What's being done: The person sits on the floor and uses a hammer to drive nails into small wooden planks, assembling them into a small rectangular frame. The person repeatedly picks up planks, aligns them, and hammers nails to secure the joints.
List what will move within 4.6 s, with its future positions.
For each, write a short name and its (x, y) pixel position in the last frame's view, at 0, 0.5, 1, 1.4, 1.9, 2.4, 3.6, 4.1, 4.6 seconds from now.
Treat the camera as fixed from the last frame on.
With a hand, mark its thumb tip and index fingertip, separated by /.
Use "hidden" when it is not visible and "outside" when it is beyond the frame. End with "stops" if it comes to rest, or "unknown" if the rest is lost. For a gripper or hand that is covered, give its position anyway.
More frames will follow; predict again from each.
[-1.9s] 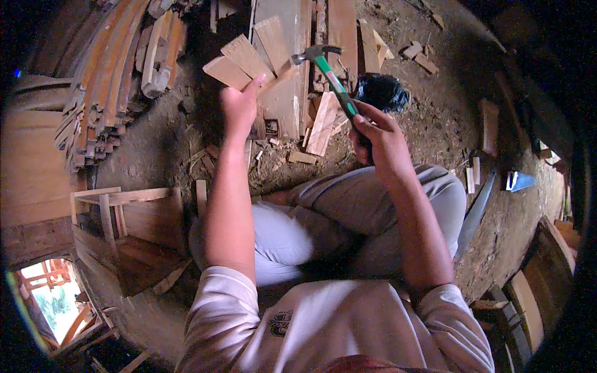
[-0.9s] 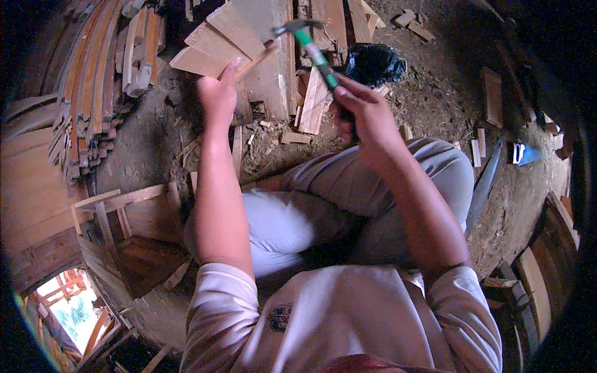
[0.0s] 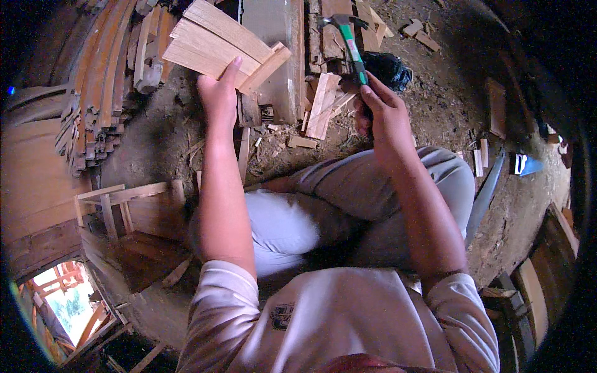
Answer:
green-handled claw hammer: (357, 63) (356, 73) (344, 58) (287, 36) (272, 55) (277, 41) (347, 44) (347, 62) (332, 67)
small wooden slat panel with crosspiece: (224, 48) (218, 62) (224, 51) (250, 46) (250, 51) (248, 48) (233, 56) (231, 62) (202, 60)
left hand: (240, 58)/(229, 52) (205, 62)/(213, 56) (240, 59)/(219, 53) (255, 60)/(248, 61) (254, 60)/(250, 60) (253, 62)/(248, 63) (224, 57)/(225, 48) (215, 59)/(225, 53) (210, 58)/(205, 47)
right hand: (363, 87)/(357, 74) (360, 91)/(354, 78) (355, 100)/(355, 78) (350, 111)/(324, 59) (344, 119)/(316, 74) (348, 111)/(330, 64) (361, 96)/(362, 67) (351, 97)/(351, 73) (332, 106)/(326, 104)

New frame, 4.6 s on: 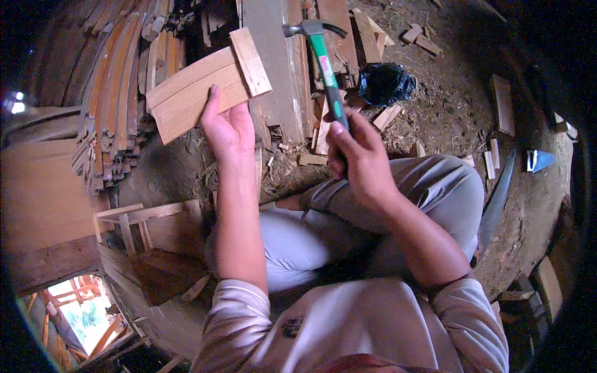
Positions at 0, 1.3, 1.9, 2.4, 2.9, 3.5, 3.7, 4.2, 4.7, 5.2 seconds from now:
green-handled claw hammer: (330, 86) (317, 94) (299, 107) (331, 92) (332, 94) (330, 97) (331, 97) (325, 90) (322, 101) (330, 61)
small wooden slat panel with crosspiece: (207, 88) (199, 87) (196, 89) (197, 93) (204, 95) (204, 92) (204, 92) (238, 84) (242, 88) (253, 88)
left hand: (214, 86)/(210, 74) (198, 93)/(196, 78) (196, 92)/(196, 78) (188, 91)/(196, 80) (195, 89)/(203, 80) (186, 93)/(198, 81) (185, 94)/(198, 82) (248, 87)/(233, 82) (260, 90)/(241, 82) (266, 90)/(249, 88)
right hand: (333, 125)/(328, 123) (323, 138)/(313, 133) (312, 151)/(305, 142) (337, 132)/(328, 128) (337, 133)/(329, 129) (332, 132)/(325, 131) (332, 134)/(325, 130) (331, 123)/(328, 122) (336, 132)/(332, 130) (371, 125)/(365, 89)

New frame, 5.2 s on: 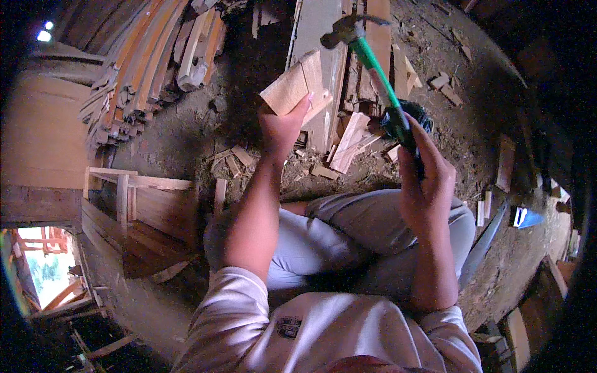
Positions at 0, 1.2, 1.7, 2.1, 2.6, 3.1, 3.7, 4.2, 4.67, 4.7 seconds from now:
green-handled claw hammer: (385, 89) (358, 96) (331, 119) (327, 125) (353, 105) (387, 101) (370, 111) stops
small wooden slat panel with crosspiece: (297, 89) (295, 89) (292, 92) (299, 88) (293, 90) (260, 88) (254, 84) (257, 79) (252, 75) (251, 75)
left hand: (309, 95)/(293, 87) (303, 93)/(297, 89) (302, 95)/(297, 90) (301, 95)/(297, 90) (304, 93)/(296, 88) (254, 76)/(258, 74) (241, 72)/(252, 70) (236, 78)/(250, 70) (239, 81)/(243, 72) (239, 79)/(242, 71)
right hand: (403, 152)/(406, 120) (394, 165)/(390, 124) (380, 177)/(369, 138) (374, 180)/(366, 144) (392, 167)/(389, 130) (390, 146)/(392, 129) (371, 149)/(369, 136) stops

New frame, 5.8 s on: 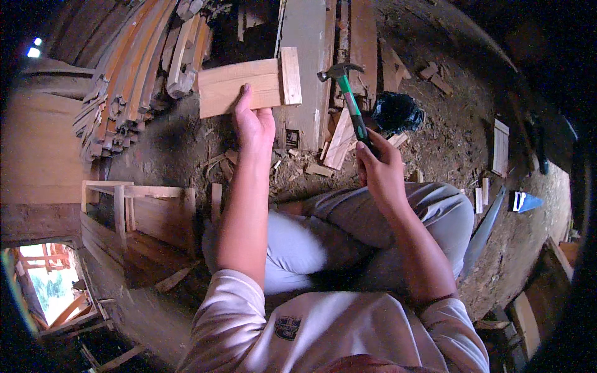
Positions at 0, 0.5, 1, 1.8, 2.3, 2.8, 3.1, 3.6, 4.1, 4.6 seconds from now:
green-handled claw hammer: (354, 110) (352, 113) (353, 110) (403, 69) (373, 76) (361, 82) (361, 88) (371, 86) (368, 100) (355, 110)
small wooden slat panel with crosspiece: (250, 84) (258, 74) (248, 81) (315, 106) (320, 109) (283, 89) (277, 95) (310, 103) (320, 106) (277, 120)
left hand: (246, 85)/(245, 79) (228, 90)/(239, 76) (250, 90)/(243, 75) (295, 95)/(306, 95) (314, 94)/(319, 93) (277, 90)/(277, 87) (270, 90)/(271, 87) (291, 76)/(299, 80) (366, 127)/(329, 76) (325, 110)/(309, 96)
right hand: (359, 144)/(360, 133) (354, 145)/(357, 133) (355, 141)/(356, 134) (369, 125)/(399, 91) (370, 134)/(381, 100) (360, 132)/(371, 113) (355, 137)/(371, 115) (357, 136)/(367, 120) (358, 135)/(360, 139) (343, 140)/(348, 138)

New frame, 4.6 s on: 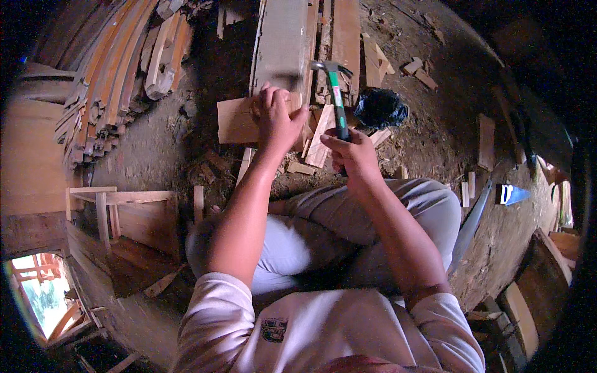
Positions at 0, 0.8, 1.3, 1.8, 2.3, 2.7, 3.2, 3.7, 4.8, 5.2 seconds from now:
green-handled claw hammer: (339, 107) (342, 103) (338, 89) (327, 91) (331, 80) (325, 75) (328, 86) (315, 116) (303, 129) (310, 122)
small wooden slat panel with crosspiece: (258, 118) (261, 99) stops
left hand: (308, 107)/(292, 93) (302, 111)/(283, 83) (303, 110)/(269, 87) stops
right hand: (326, 138)/(331, 136) (334, 129)/(336, 135) (363, 117)/(358, 109) (367, 113)/(363, 101) (365, 107)/(363, 89) (363, 110)/(363, 89) (361, 126)/(361, 98) (355, 146)/(352, 119) (342, 153)/(338, 126) (346, 152)/(348, 130)

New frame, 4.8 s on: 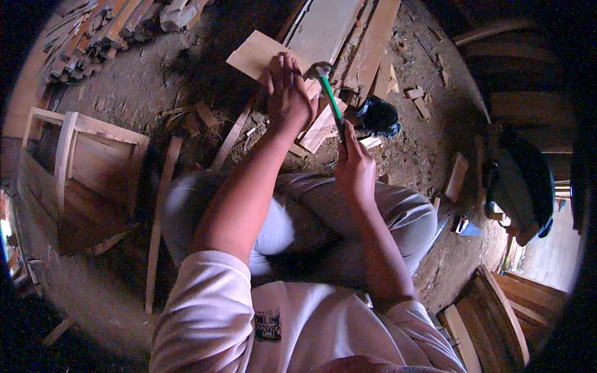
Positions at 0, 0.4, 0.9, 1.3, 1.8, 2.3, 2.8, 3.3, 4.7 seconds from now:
green-handled claw hammer: (335, 108) (344, 105) (444, 226) (402, 244) (432, 279) (432, 279) (432, 279) hidden hidden
small wooden slat panel with crosspiece: (272, 64) (272, 65) (269, 66) (285, 59) (286, 48) (412, 157) (396, 186) (331, 179) (340, 180)
left hand: (315, 91)/(291, 57) (315, 92)/(290, 57) (304, 92)/(287, 66) (291, 70)/(273, 63) (190, 71)/(213, 50) (371, 210)/(372, 186) (349, 239)/(342, 223) (300, 228)/(299, 222) (307, 229)/(306, 220)
right hand: (345, 144)/(351, 118) (349, 144)/(357, 125) (429, 247)/(437, 240) (389, 263)/(398, 255) (426, 241)/(436, 231) (410, 229)/(402, 216) (395, 251)/(396, 237) (353, 244)/(368, 217) (363, 243)/(369, 222)

